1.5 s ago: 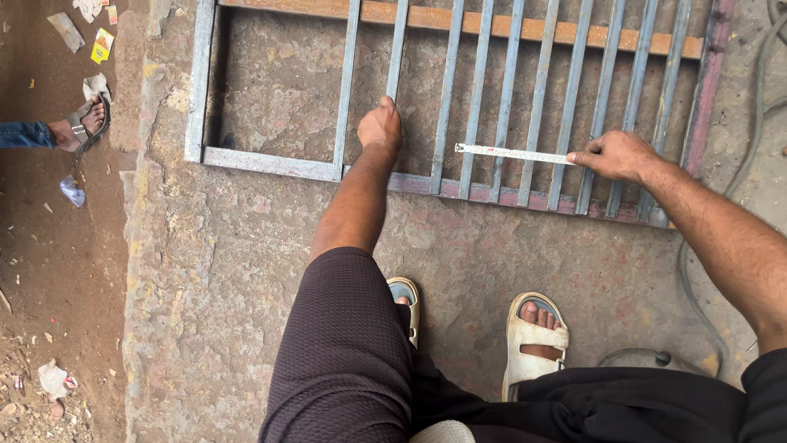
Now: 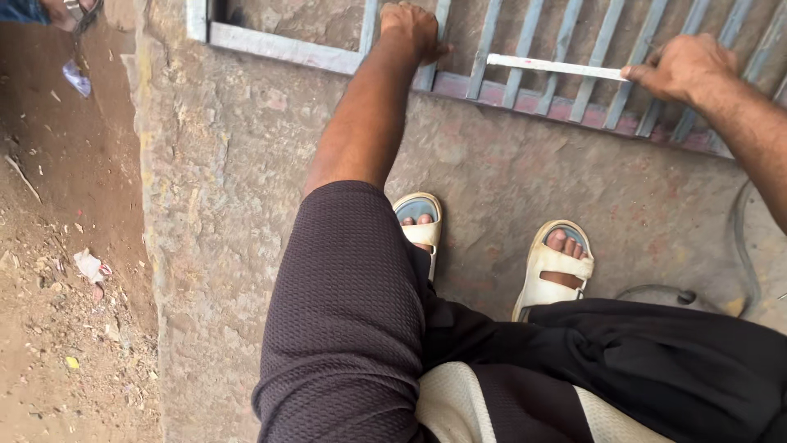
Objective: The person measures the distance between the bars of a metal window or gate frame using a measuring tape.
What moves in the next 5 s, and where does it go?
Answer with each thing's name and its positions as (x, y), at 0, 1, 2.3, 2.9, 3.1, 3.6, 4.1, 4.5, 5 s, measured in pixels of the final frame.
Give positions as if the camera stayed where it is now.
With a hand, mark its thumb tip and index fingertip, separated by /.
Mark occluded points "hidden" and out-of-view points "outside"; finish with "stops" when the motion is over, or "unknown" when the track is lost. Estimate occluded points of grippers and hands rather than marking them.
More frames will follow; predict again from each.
measuring tape: (572, 69) (560, 103) (555, 107) (555, 108) (556, 107) (555, 107) (611, 54) (598, 62) (590, 71)
thin grey metal bar: (440, 18) (445, 9) (439, 19) (439, 20) (438, 21) (439, 19) outside outside outside
left hand: (449, 51)/(422, 31) (462, 111)/(453, 74) (468, 102)/(440, 87) (469, 105)/(439, 87) (471, 104)/(439, 86) (469, 105)/(441, 90) (473, 37)/(456, 3) (438, 41)/(431, 44) (440, 45)/(429, 40)
right hand: (625, 76)/(654, 70) (608, 108)/(630, 101) (604, 114)/(625, 109) (604, 115)/(626, 109) (605, 114)/(628, 110) (604, 113)/(628, 107) (664, 68)/(693, 66) (653, 69)/(673, 72) (643, 75)/(664, 74)

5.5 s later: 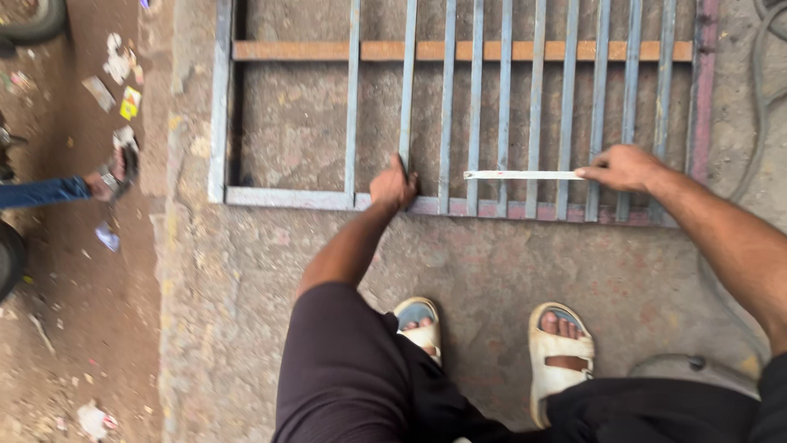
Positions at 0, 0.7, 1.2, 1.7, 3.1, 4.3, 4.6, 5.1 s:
measuring tape: (536, 175) (550, 165) (527, 174) (520, 163) (489, 206) (495, 205) stops
thin grey metal bar: (408, 86) (386, 86) (392, 80) (403, 84) (392, 161) stops
left hand: (414, 174)/(393, 161) (416, 183)/(396, 156) (421, 179)/(400, 150) (419, 177)/(399, 150) (415, 180)/(407, 190) (418, 182)/(413, 189) stops
right hand: (577, 174)/(592, 169) (595, 173)/(620, 173) (578, 174)/(599, 172) (568, 162)/(586, 155) (527, 207)/(545, 199) (533, 205)/(553, 198) stops

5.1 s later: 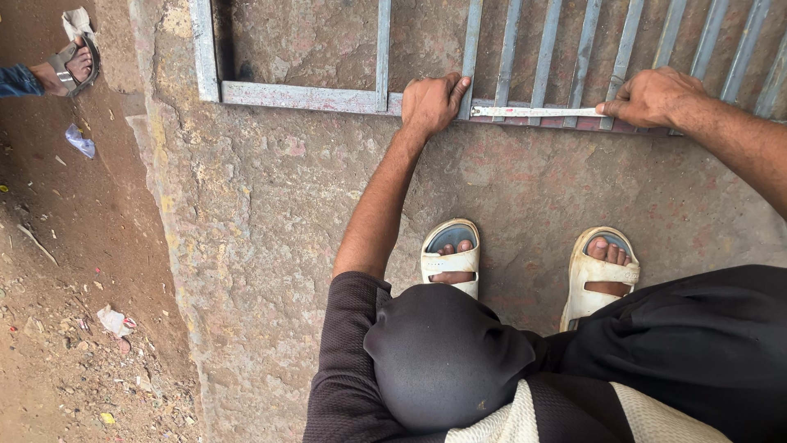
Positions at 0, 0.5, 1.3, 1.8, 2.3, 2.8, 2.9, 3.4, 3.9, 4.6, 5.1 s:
measuring tape: (550, 112) (550, 111) (576, 77) (558, 82) (556, 86) (557, 90) (557, 89) (558, 87) (552, 92) (550, 89) (541, 97)
thin grey metal bar: (471, 49) (471, 49) outside stops
thin grey metal bar: (384, 54) (384, 54) outside outside outside outside outside outside outside outside (440, 20)
left hand: (469, 81)/(458, 89) (469, 80)/(459, 86) (392, 42)/(365, 35) (407, 38)/(393, 51) (414, 50)/(403, 30) (424, 42)/(408, 49) (425, 42)/(407, 47) (425, 45)/(405, 49) (432, 43)/(414, 53) (420, 41)/(404, 44) (442, 99)/(419, 88)
right hand: (600, 113)/(623, 103) (601, 113)/(622, 104) (633, 80)/(653, 76) (616, 83)/(634, 76) (615, 85)/(636, 76) (617, 87)/(636, 80) (618, 86)/(636, 80) (618, 85)/(635, 79) (610, 88)/(628, 82) (610, 86)/(626, 78) (601, 96)/(620, 91)

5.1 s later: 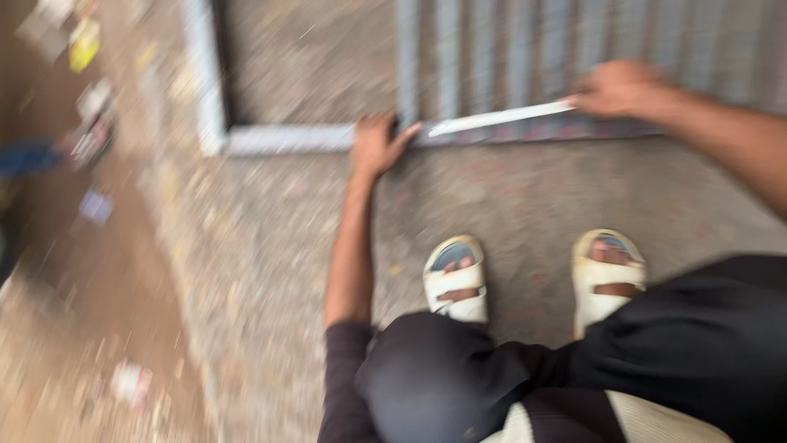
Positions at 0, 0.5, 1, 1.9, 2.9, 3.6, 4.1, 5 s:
measuring tape: (514, 114) (487, 117) (496, 115) (493, 112) (494, 111) (509, 119) (495, 124) (476, 129)
thin grey metal bar: (407, 59) outside outside outside outside (405, 83) (407, 90) outside
left hand: (420, 128)/(398, 120) (407, 139)/(385, 120) (405, 134)/(381, 117) (407, 146)/(384, 115) (407, 148)/(391, 98) (414, 152)/(398, 114) (416, 150)/(397, 116) (418, 147)/(399, 120)
right hand: (569, 105)/(587, 98) (543, 106)/(557, 103) (550, 106)/(567, 99) (547, 103)/(564, 98) (548, 103)/(569, 101) (554, 111)/(571, 103) (541, 119)/(560, 111) (547, 121)/(555, 120)

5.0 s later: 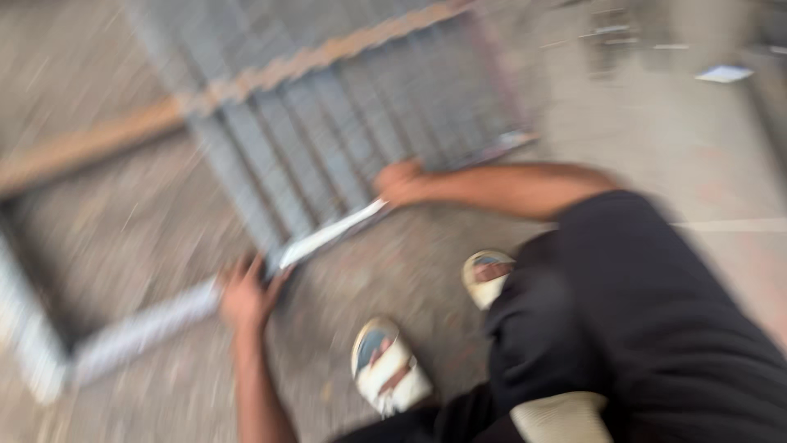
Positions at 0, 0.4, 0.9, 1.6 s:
measuring tape: (338, 229) (332, 234) (341, 227) (354, 219)
thin grey metal bar: (215, 154) (173, 86) (207, 147) (256, 221)
right hand: (390, 199)/(396, 196) (374, 209)/(382, 196) (387, 204)/(395, 198) (387, 202)/(400, 190)

